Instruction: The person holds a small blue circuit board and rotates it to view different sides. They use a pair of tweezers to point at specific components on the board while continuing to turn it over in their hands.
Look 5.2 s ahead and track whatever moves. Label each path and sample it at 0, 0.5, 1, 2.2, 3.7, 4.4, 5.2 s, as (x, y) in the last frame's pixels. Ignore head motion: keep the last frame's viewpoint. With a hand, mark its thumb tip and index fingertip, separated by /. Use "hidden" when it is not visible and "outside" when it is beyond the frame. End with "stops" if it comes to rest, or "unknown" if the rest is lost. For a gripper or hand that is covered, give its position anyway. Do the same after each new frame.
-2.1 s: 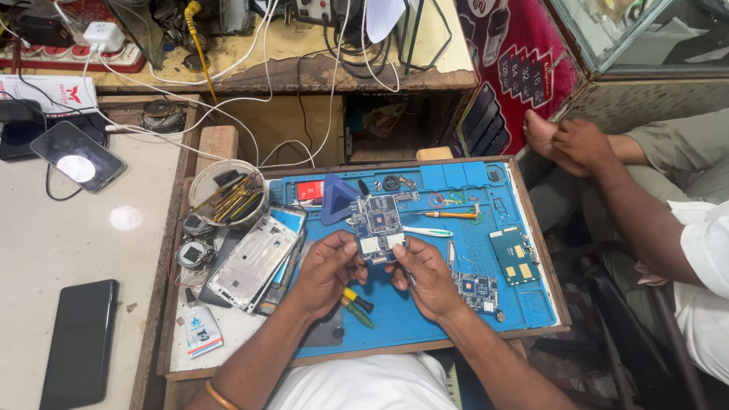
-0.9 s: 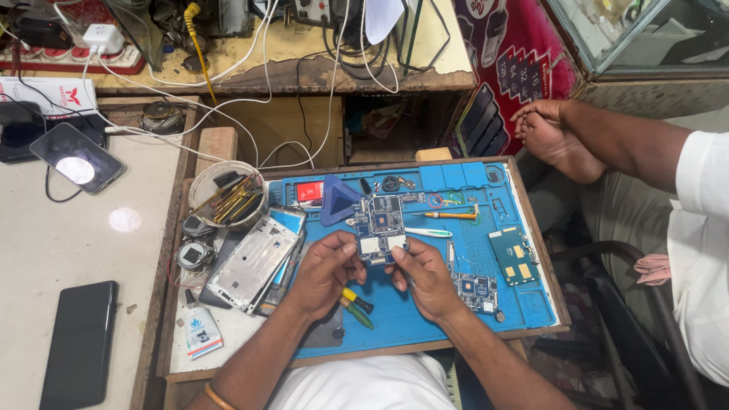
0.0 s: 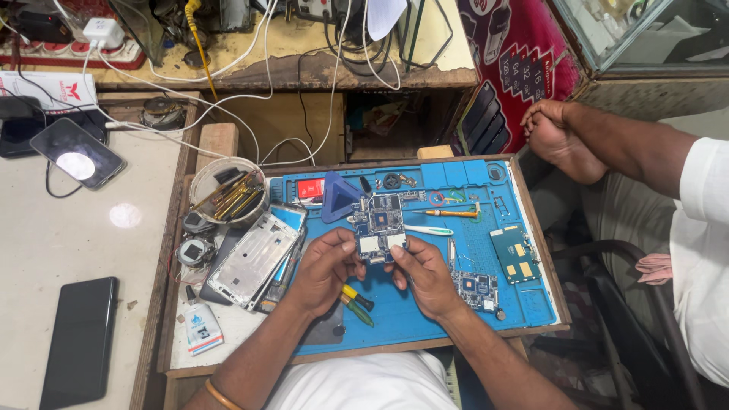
white and grey toothbrush with black bristles: (367, 187) (356, 195) (365, 189) (383, 182) (392, 192) (401, 196) (416, 204)
left hand: (350, 245)/(357, 247) (336, 230)/(346, 227) (340, 234)/(349, 236) (354, 246)/(362, 248) (361, 246)/(356, 224) (369, 253)/(361, 210) (368, 252)/(333, 196)
right hand: (396, 249)/(382, 252) (389, 257)/(376, 259) (392, 251)/(380, 255) (404, 251)/(392, 253) (386, 274)/(385, 251) (387, 268)/(385, 259) (398, 255)/(398, 251)

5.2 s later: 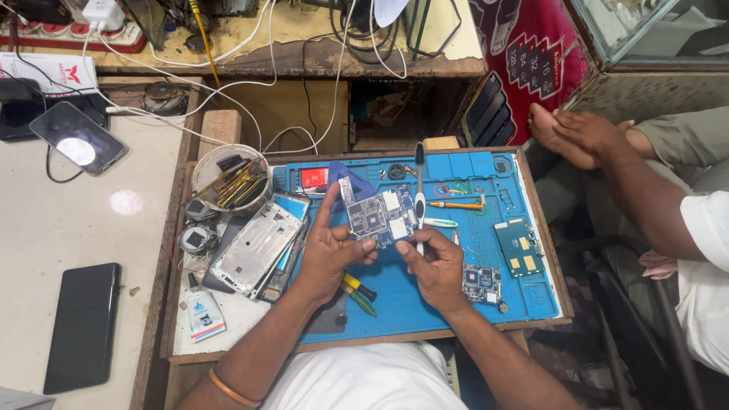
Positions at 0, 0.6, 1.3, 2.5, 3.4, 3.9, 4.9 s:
blue phone circuit board with narrow arm: (378, 216) (383, 217) (381, 216) (393, 218) stops
white and grey toothbrush with black bristles: (419, 196) (423, 196) (422, 197) (396, 172) stops
left hand: (371, 243)/(336, 186) (377, 253)/(347, 191) (376, 252)/(340, 192) (370, 243)/(375, 242) stops

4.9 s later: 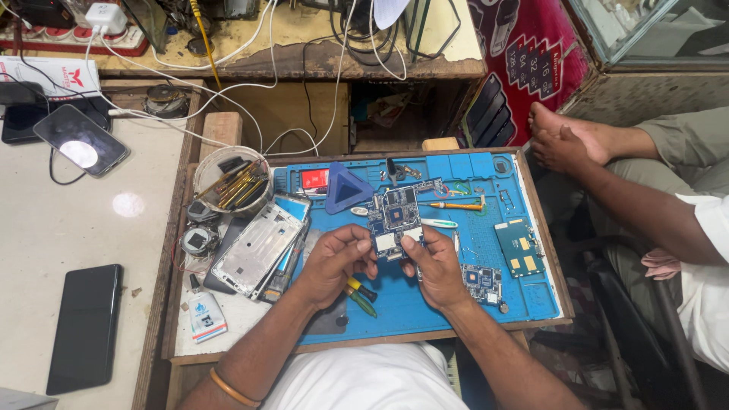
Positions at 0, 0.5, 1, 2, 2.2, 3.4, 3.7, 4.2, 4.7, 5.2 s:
white and grey toothbrush with black bristles: (392, 173) (386, 175) (386, 174) (388, 175) (390, 175) (388, 175) (388, 175) (388, 175) (388, 178) (411, 197)
left hand: (365, 244)/(373, 246) (366, 244)/(372, 247) (364, 241)/(371, 245) (362, 237)/(366, 241) (363, 238)/(369, 241) (362, 239)/(369, 242) (364, 243)/(369, 247) (357, 235)/(363, 238) (357, 232)/(363, 228) (379, 253)/(375, 243)
right hand: (406, 239)/(393, 236) (406, 241)/(391, 238) (404, 242)/(392, 237) (399, 245)/(389, 241) (401, 243)/(390, 239) (401, 245)/(390, 240) (404, 243)/(392, 241) (403, 244)/(391, 240) (398, 247)/(388, 243) (417, 229)/(409, 241)

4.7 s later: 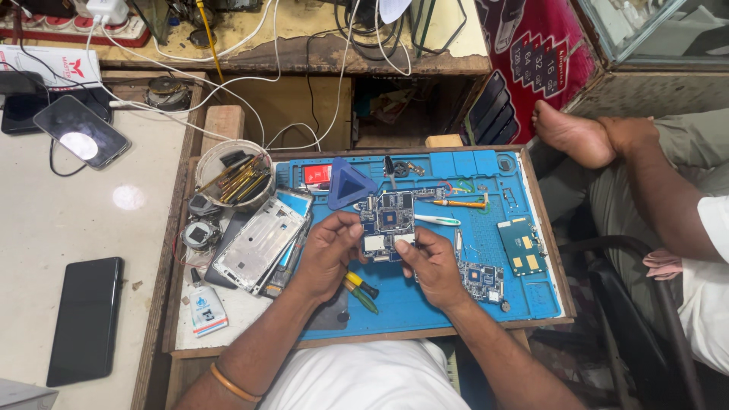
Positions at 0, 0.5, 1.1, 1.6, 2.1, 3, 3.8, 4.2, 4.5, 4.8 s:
blue phone circuit board with narrow arm: (387, 222) (394, 224) (388, 218) (384, 217) (385, 220) (386, 221) (387, 238) (387, 239) stops
white and grey toothbrush with black bristles: (391, 174) (413, 194) (399, 185) (417, 274) (418, 275) (401, 186) (389, 198) stops
left hand: (359, 228)/(364, 224) (380, 250)/(376, 240) (385, 261)/(373, 214) (383, 258)/(368, 209) (384, 260)/(356, 192) (392, 263)/(360, 190) (400, 277)/(379, 202) (400, 280)/(379, 208) (399, 278)/(375, 213) (399, 280)/(376, 214)
right hand: (399, 244)/(389, 240) (418, 226)/(411, 238) (408, 239)/(395, 237) (404, 243)/(391, 241) (407, 243)/(392, 243) (411, 236)/(396, 235) (410, 245)/(399, 244) (411, 247)/(398, 245) (410, 246)/(395, 247) (416, 237)/(398, 246)

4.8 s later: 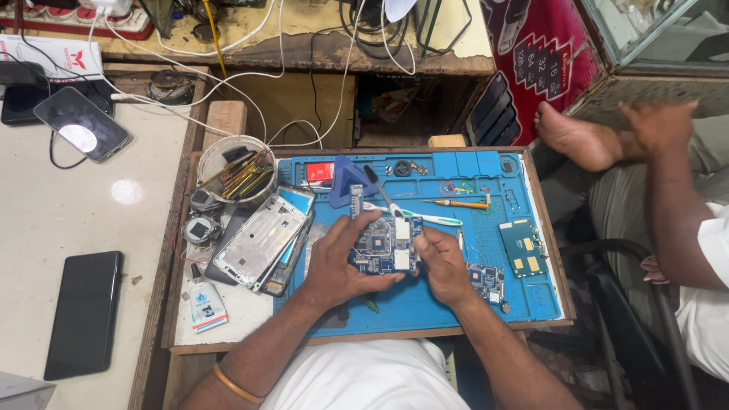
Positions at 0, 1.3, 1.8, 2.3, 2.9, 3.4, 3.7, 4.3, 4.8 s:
blue phone circuit board with narrow arm: (384, 243) (394, 241) (393, 242) (392, 242) (391, 243) (392, 242) (395, 240) (400, 226) (399, 226)
white and grey toothbrush with black bristles: (388, 200) (401, 199) (396, 201) (394, 201) (396, 201) (397, 200) (400, 200) (417, 195) (416, 195)
right hand: (417, 237)/(398, 245) (423, 230)/(407, 224) (420, 232)/(403, 227) (419, 232)/(403, 227) (419, 233)/(403, 228) (419, 233)/(403, 226) (422, 230)/(406, 226) (433, 224)/(419, 229) (432, 223)/(418, 227)

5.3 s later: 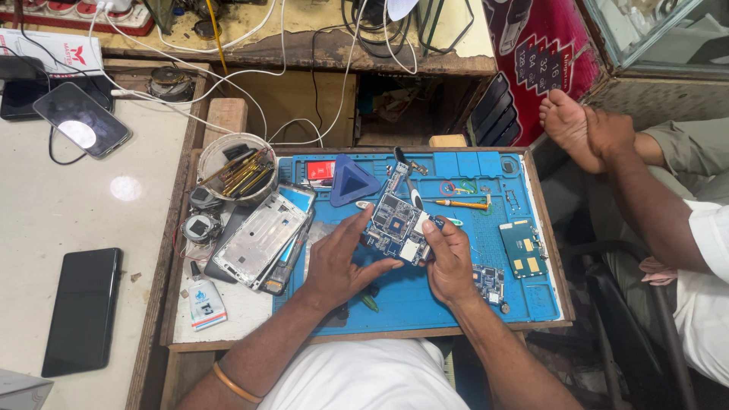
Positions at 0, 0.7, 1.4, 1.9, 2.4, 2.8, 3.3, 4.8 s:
left hand: (400, 270)/(372, 205) (403, 272)/(374, 204) (402, 270)/(372, 205) (401, 269)/(371, 203) (401, 269)/(371, 209) (399, 265)/(368, 214) (399, 270)/(366, 225) (399, 265)/(370, 214)

